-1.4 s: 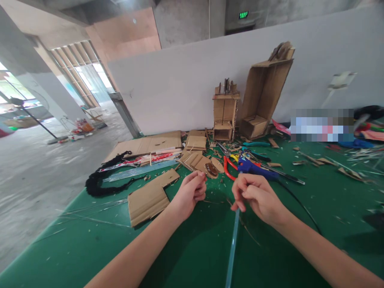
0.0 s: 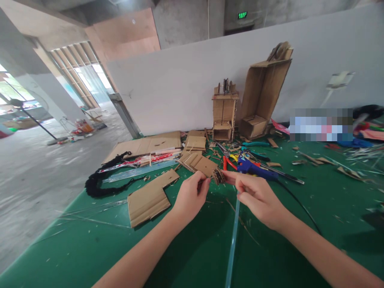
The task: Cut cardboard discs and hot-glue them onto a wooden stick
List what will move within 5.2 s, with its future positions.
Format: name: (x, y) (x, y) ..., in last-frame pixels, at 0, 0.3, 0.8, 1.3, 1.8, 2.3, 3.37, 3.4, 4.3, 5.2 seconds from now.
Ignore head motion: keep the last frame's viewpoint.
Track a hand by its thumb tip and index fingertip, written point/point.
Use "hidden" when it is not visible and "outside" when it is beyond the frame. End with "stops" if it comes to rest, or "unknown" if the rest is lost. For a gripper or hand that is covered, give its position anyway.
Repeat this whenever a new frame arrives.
cardboard discs on a wooden stick: (219, 176) (215, 177) (213, 181) (213, 182) (213, 182) (211, 177) (210, 173) (210, 174) (213, 175) (218, 178)
left hand: (208, 179)/(206, 187) (205, 183)/(205, 185) (199, 190)/(205, 191) (205, 189)/(208, 192) (207, 189)/(209, 193) (206, 183)/(209, 189) (218, 189)/(217, 175) (218, 188)/(217, 175) (219, 188)/(217, 184) (214, 183)/(217, 190)
right hand: (239, 194)/(247, 198) (234, 199)/(240, 202) (234, 202)/(241, 206) (235, 203)/(242, 206) (236, 206)/(243, 209) (241, 188)/(249, 192) (227, 194)/(219, 192) (226, 194)/(219, 192) (222, 191)/(219, 193) (226, 190)/(219, 169)

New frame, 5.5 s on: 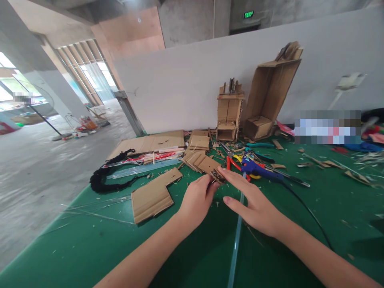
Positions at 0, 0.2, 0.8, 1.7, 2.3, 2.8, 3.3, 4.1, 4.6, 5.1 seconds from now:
cardboard discs on a wooden stick: (218, 176) (217, 175) (221, 178) (221, 179) (218, 177) (218, 179) (207, 167) (202, 165) stops
blue hot glue gun: (252, 168) (252, 168) (252, 168) (252, 168) (252, 168) (252, 168) (250, 166) (235, 189) (230, 193) (231, 193)
left hand: (216, 183)/(217, 188) (215, 182)/(217, 187) (217, 182)/(221, 189) (215, 187)/(215, 188) (213, 180)/(214, 186) (212, 182)/(213, 191) (204, 174)/(205, 177) (197, 172)/(200, 172) stops
right hand: (225, 197)/(218, 170) (224, 199)/(217, 170) (225, 189)/(219, 173) (224, 187)/(219, 174) (223, 187)/(219, 171) (223, 192)/(217, 174) (258, 176)/(255, 162) (235, 189)/(235, 188) (228, 195)/(230, 195) (228, 196)/(233, 198)

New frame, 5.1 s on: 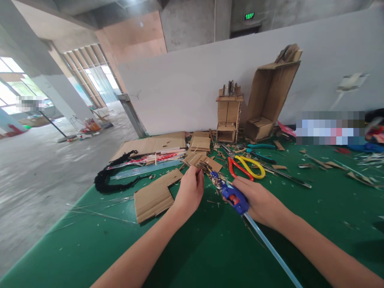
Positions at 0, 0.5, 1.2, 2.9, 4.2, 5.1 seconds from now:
blue hot glue gun: (232, 194) (233, 195) (235, 196) (235, 198) (237, 197) (238, 200)
left hand: (201, 172)/(203, 175) (201, 172)/(203, 176) (199, 169)/(201, 177) (204, 172)/(204, 183) (199, 167)/(203, 183) (207, 173)/(205, 178)

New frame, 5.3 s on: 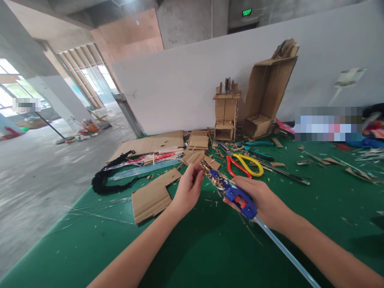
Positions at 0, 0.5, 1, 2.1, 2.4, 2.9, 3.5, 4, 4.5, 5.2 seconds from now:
cardboard discs on a wooden stick: (205, 166) (203, 163) (201, 163) (202, 161) (204, 162) (206, 163) (203, 163) (198, 160) (197, 162) (204, 162)
blue hot glue gun: (237, 197) (239, 197) (241, 197) (239, 195) (240, 193) (239, 194) (239, 193) (241, 193) (239, 191) (247, 178)
left hand: (203, 171)/(202, 177) (200, 167)/(199, 176) (200, 164)/(198, 176) (202, 165)/(198, 172) (204, 165)/(199, 173) (207, 169)/(203, 176) (202, 165)/(199, 176) (196, 162)/(200, 172) (194, 161)/(198, 176) (202, 164)/(203, 178)
right hand: (229, 198)/(232, 199) (228, 200)/(233, 199) (228, 199)/(235, 198) (228, 198)/(236, 198) (227, 196)/(235, 198) (227, 196)/(235, 197) (227, 197)/(234, 196) (228, 196)/(234, 196) (227, 194)/(237, 196) (234, 181)/(238, 181)

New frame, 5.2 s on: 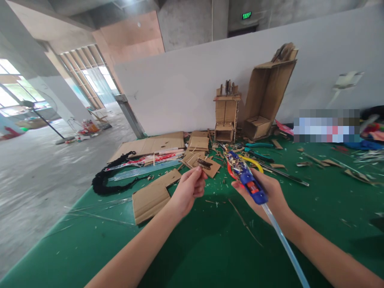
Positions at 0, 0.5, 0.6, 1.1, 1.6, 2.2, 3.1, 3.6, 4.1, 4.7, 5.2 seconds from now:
cardboard discs on a wooden stick: (204, 163) (223, 179) (221, 181) (221, 183) (220, 183) (222, 182) (225, 179) (228, 177) (201, 161) (204, 164) (204, 164)
blue hot glue gun: (247, 179) (247, 193) (243, 194) (248, 189) (252, 189) (252, 187) (248, 178) (253, 174) (252, 180) (243, 186) (244, 186)
left hand: (202, 165)/(204, 179) (222, 181)/(225, 198) (225, 182)/(224, 196) (222, 188)/(224, 180) (222, 190)/(224, 178) (221, 187)/(224, 180) (219, 187)/(212, 166) (235, 193)/(237, 198) (210, 171)/(207, 176) stops
right hand: (234, 182)/(238, 182) (239, 191)/(235, 181) (239, 193)/(233, 186) (233, 190)/(233, 191) (230, 188)/(230, 186) (229, 188)/(232, 183) (226, 185)/(235, 186) (229, 180)/(233, 179) (230, 179)/(233, 185) (226, 189)/(232, 196) (226, 188)/(236, 196)

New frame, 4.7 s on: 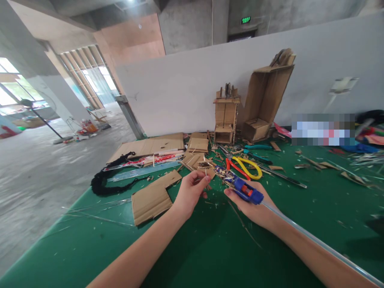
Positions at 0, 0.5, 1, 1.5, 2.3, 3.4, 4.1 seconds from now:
right hand: (225, 191)/(231, 197) (226, 189)/(235, 198) (224, 191)/(236, 201) (225, 188)/(238, 198) (226, 188)/(238, 199) (224, 189)/(238, 200) (222, 192)/(236, 203)

